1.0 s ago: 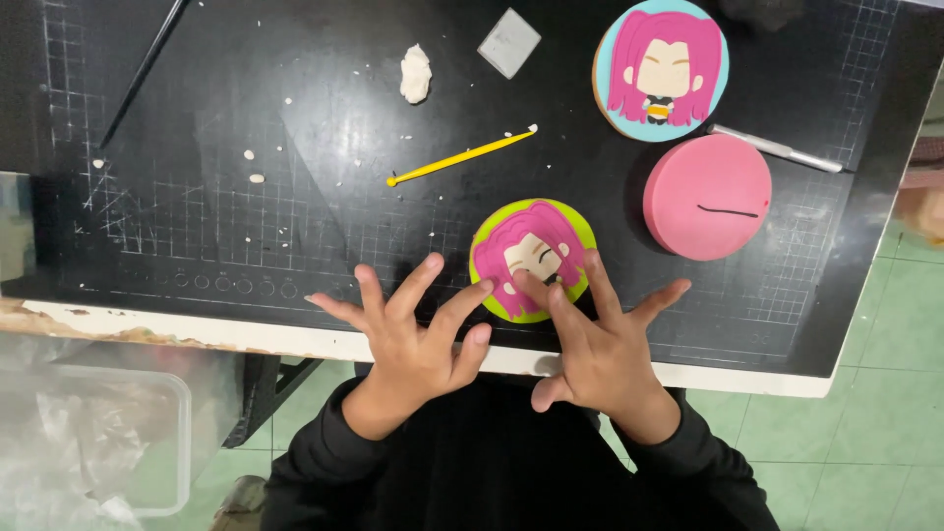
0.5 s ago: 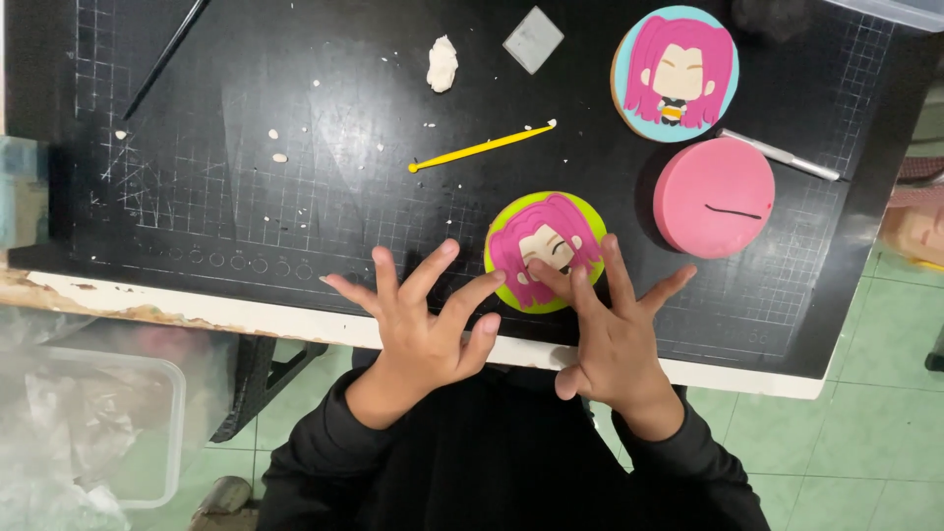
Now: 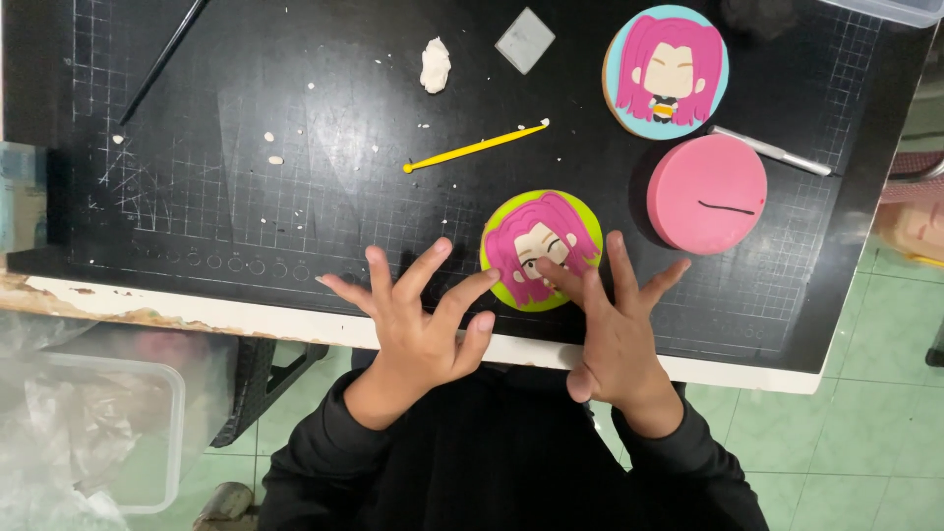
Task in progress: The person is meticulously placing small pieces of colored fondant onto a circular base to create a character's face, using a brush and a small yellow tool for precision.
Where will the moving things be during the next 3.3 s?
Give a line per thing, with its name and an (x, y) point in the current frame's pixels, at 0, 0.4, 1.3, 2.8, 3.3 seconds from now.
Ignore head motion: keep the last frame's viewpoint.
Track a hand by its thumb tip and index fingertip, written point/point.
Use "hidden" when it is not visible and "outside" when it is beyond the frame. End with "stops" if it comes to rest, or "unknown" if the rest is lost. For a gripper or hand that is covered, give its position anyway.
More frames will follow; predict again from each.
left hand: (486, 312)/(493, 277) (484, 313)/(494, 276) (485, 313)/(495, 277) (534, 325)/(523, 259) (546, 310)/(538, 260)
right hand: (565, 400)/(593, 269) (591, 394)/(599, 255) (550, 397)/(550, 256) (565, 372)/(554, 281) (560, 369)/(545, 276)

